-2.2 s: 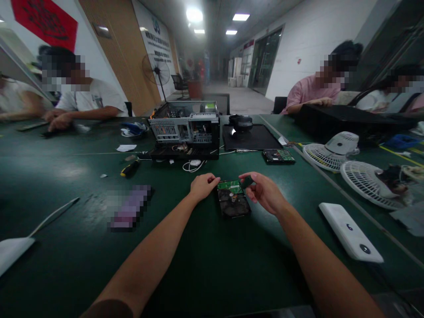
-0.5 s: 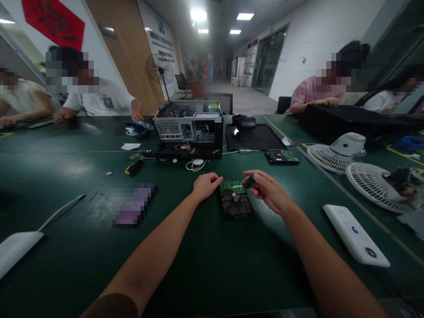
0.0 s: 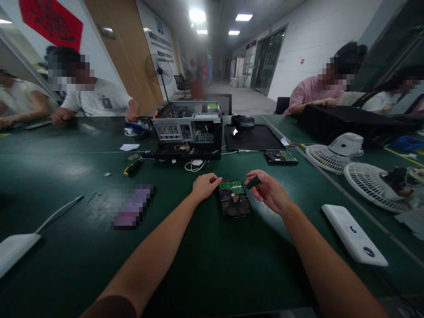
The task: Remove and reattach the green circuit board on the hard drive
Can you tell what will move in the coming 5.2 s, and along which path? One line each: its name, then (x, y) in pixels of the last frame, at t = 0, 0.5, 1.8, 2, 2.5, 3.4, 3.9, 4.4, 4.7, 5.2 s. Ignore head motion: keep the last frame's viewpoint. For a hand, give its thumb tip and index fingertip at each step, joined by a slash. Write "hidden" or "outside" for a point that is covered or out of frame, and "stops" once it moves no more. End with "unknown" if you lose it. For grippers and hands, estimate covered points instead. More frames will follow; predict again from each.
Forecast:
green-handled screwdriver: (252, 182) (253, 182) (254, 180) (251, 182) (253, 179) (252, 173) (251, 175) (251, 177) stops

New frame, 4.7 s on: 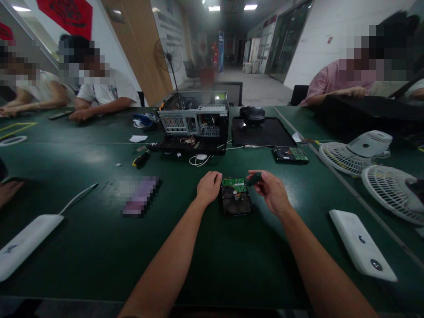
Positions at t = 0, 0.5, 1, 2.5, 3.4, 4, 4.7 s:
green-handled screwdriver: (254, 179) (254, 181) (251, 180) (251, 183) (249, 181) (251, 180) (269, 173)
right hand: (261, 172)/(251, 172) (262, 172)/(254, 174) (260, 173)/(252, 174) (260, 174)/(250, 177) (256, 176)/(248, 174) (260, 173)/(250, 171) (278, 166)/(274, 167)

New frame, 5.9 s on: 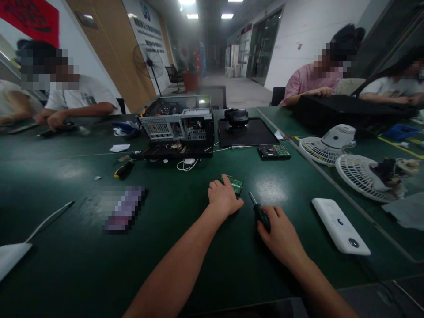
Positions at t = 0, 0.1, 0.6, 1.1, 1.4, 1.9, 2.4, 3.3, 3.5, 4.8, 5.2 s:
black hard drive: (230, 192) (229, 190) (256, 187) (288, 186) (306, 175) (303, 170) (300, 165) (203, 182) (204, 187) (209, 192) (208, 194)
green circuit board: (235, 185) (233, 185) (261, 178) (290, 171) (304, 162) (290, 166) (278, 170) stops
green-handled screwdriver: (260, 213) (258, 213) (238, 216) stops
left hand: (242, 199)/(224, 173) (240, 199)/(222, 174) (268, 194)/(245, 168) (248, 197)/(244, 186) (250, 216)/(249, 197) (322, 254)/(314, 221) (297, 230)/(285, 206) (213, 196)/(194, 163) (213, 202)/(200, 168) (208, 208)/(212, 176) (209, 209)/(212, 176)
right hand: (260, 219)/(259, 207) (257, 220)/(256, 209) (268, 187)/(252, 184) (304, 171)/(279, 172) (315, 160)/(297, 168) unknown

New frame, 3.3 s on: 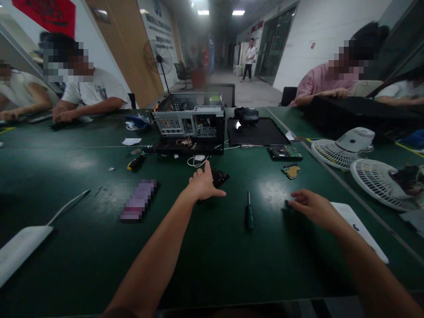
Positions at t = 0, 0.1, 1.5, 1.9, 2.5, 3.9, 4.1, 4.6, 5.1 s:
black hard drive: (216, 179) (216, 184) (222, 190) stops
green circuit board: (291, 171) (291, 171) (291, 171) (291, 171) (288, 172) (312, 180) (309, 181) (304, 181) (297, 174)
left hand: (226, 194)/(208, 160) (226, 200)/(212, 166) (221, 206)/(224, 175) stops
right hand: (289, 201)/(290, 196) (292, 205)/(292, 202) (282, 184)/(279, 186) (300, 177)/(301, 177) (286, 174)/(291, 173) (308, 182)/(321, 179) unknown

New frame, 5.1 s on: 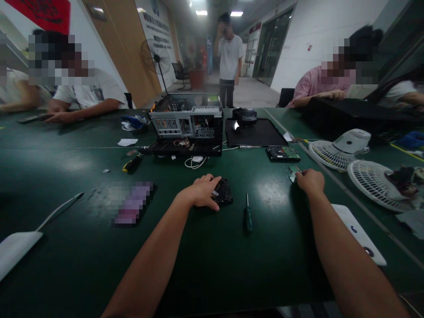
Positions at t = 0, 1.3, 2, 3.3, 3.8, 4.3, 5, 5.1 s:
black hard drive: (219, 192) (219, 192) (227, 195) (226, 199) stops
green circuit board: (295, 175) (274, 177) (279, 176) (237, 187) (234, 190) stops
left hand: (219, 209)/(222, 175) (219, 209)/(222, 176) (227, 212)/(232, 178) (234, 192)/(236, 186) (231, 194)/(230, 191) (231, 198)/(231, 192) stops
right hand: (297, 172)/(301, 175) (277, 179)/(278, 173) (279, 174)/(282, 169) (241, 184)/(239, 178) (241, 189)/(241, 172) (238, 193)/(238, 177) stops

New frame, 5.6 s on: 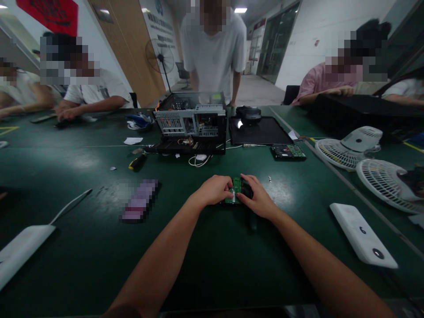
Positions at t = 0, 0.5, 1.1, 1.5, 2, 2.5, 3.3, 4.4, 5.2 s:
left hand: (233, 195)/(232, 188) (231, 195)/(233, 187) (230, 197)/(235, 187) (231, 200)/(236, 190) (230, 200)/(236, 189) (231, 199)/(237, 189) (234, 197)/(235, 185) (226, 208)/(238, 185) (227, 208)/(238, 185)
right hand: (240, 193)/(240, 173) (239, 194)/(239, 174) (239, 194)/(238, 177) (239, 194)/(237, 178) (239, 194)/(238, 178) (239, 194)/(238, 178) (281, 178)/(279, 178) (270, 177)/(271, 175) (270, 175)/(268, 175)

